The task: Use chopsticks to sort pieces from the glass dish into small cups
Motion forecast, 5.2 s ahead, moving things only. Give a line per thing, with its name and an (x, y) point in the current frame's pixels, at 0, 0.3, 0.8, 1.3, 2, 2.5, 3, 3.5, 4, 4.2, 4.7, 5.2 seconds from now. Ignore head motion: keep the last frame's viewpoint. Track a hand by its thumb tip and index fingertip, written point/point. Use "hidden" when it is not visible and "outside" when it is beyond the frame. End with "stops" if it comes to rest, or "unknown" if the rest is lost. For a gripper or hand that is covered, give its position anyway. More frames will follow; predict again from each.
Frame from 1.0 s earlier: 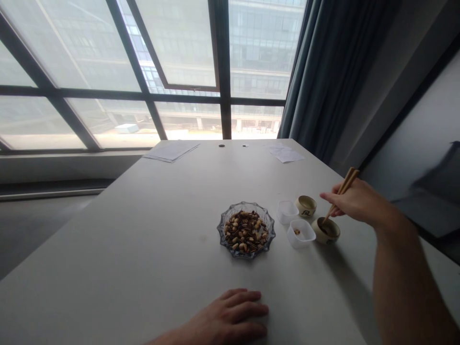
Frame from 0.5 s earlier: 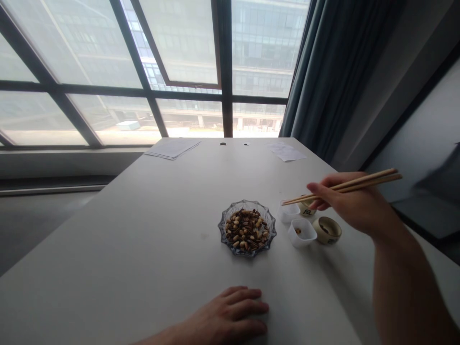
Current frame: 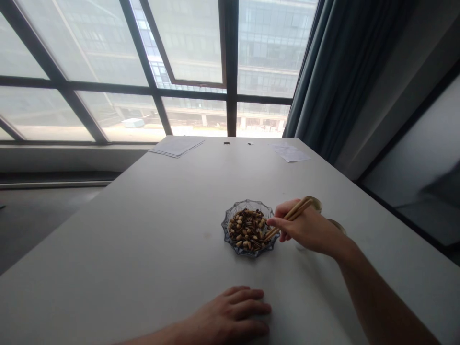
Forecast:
pair of wooden chopsticks: (287, 219) (283, 222) (294, 215) (382, 197) (367, 189) (285, 219) (282, 215) (366, 192) (348, 197) (355, 194) (292, 216) (283, 221)
right hand: (266, 220)/(277, 232) (263, 222)/(278, 235) (271, 209)/(280, 227) (347, 190)/(350, 200) (333, 184)/(340, 196) (263, 218)/(274, 229) (262, 215)/(274, 227) (329, 189)/(333, 196) (324, 193)/(329, 198) (329, 190)/(334, 197) (269, 215)/(280, 230) (260, 225)/(268, 234)

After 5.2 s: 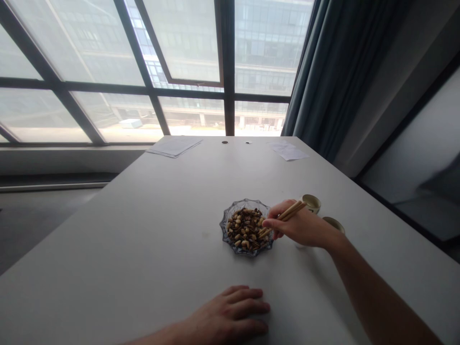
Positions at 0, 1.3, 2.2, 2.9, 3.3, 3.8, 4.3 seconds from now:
pair of wooden chopsticks: (281, 219) (364, 197) (299, 217) (278, 223) (283, 221) (278, 223) (282, 221)
right hand: (258, 224)/(266, 234) (336, 191)/(340, 198) (273, 214)/(283, 230) (256, 223)/(272, 238) (261, 220)/(278, 235) (257, 224)/(271, 236) (261, 220)/(279, 235)

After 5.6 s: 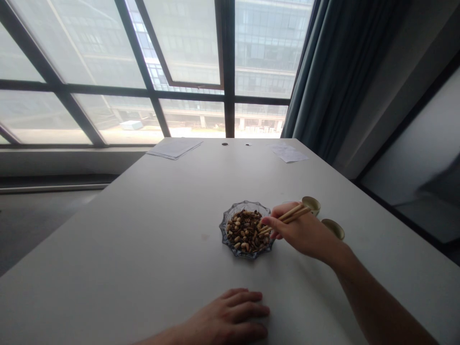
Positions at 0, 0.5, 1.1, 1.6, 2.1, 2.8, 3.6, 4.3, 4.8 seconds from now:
pair of wooden chopsticks: (283, 219) (288, 220) (279, 224) (279, 222) (370, 198) (362, 190) (279, 223) (357, 196) (348, 196)
right hand: (261, 218)/(271, 234) (265, 219)/(277, 235) (258, 226)/(268, 237) (258, 220)/(274, 235) (325, 195)/(328, 206) (326, 185)/(328, 195) (256, 222)/(271, 237) (317, 192)/(320, 203) (323, 194)/(328, 201)

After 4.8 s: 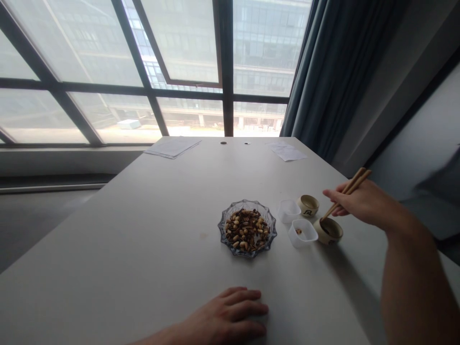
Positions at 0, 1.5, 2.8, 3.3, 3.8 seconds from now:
pair of wooden chopsticks: (346, 195) (282, 222) (304, 210) (375, 194) (361, 191)
right hand: (321, 193)/(327, 199) (260, 225)/(270, 237) (277, 209)/(286, 223) (345, 191)/(347, 200) (331, 186)/(335, 193)

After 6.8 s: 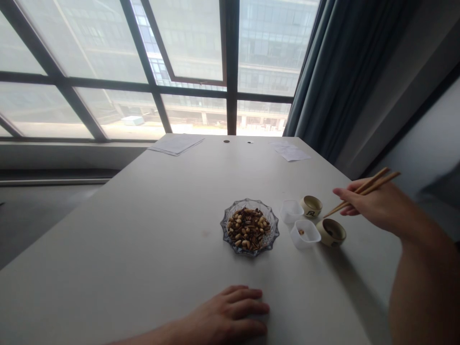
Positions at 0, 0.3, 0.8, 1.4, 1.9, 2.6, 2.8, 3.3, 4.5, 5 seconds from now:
pair of wooden chopsticks: (360, 194) (324, 206) (285, 222) (282, 222) (341, 205) (347, 196) (354, 196) (327, 200) (290, 216) (378, 196)
right hand: (332, 189)/(337, 199) (290, 205)/(295, 216) (261, 223)/(271, 236) (258, 222)/(274, 237) (302, 203)/(310, 217) (324, 194)/(331, 202) (328, 194)/(334, 202) (294, 195)/(300, 209) (265, 215)/(280, 230) (338, 191)/(344, 201)

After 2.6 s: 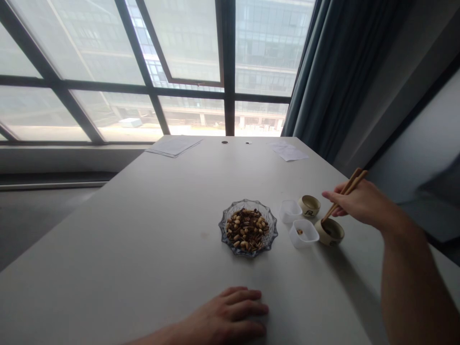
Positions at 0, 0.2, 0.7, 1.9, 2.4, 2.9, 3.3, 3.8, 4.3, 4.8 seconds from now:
pair of wooden chopsticks: (344, 196) (352, 196) (324, 199) (288, 216) (375, 194) (350, 195) (360, 190) (282, 218) (280, 219) (365, 193)
right hand: (322, 194)/(329, 202) (325, 193)/(332, 201) (291, 195)/(298, 209) (263, 216)/(278, 231) (335, 190)/(341, 200) (325, 192)/(333, 200) (319, 187)/(326, 198) (257, 214)/(266, 224) (255, 213)/(266, 228) (321, 184)/(324, 197)

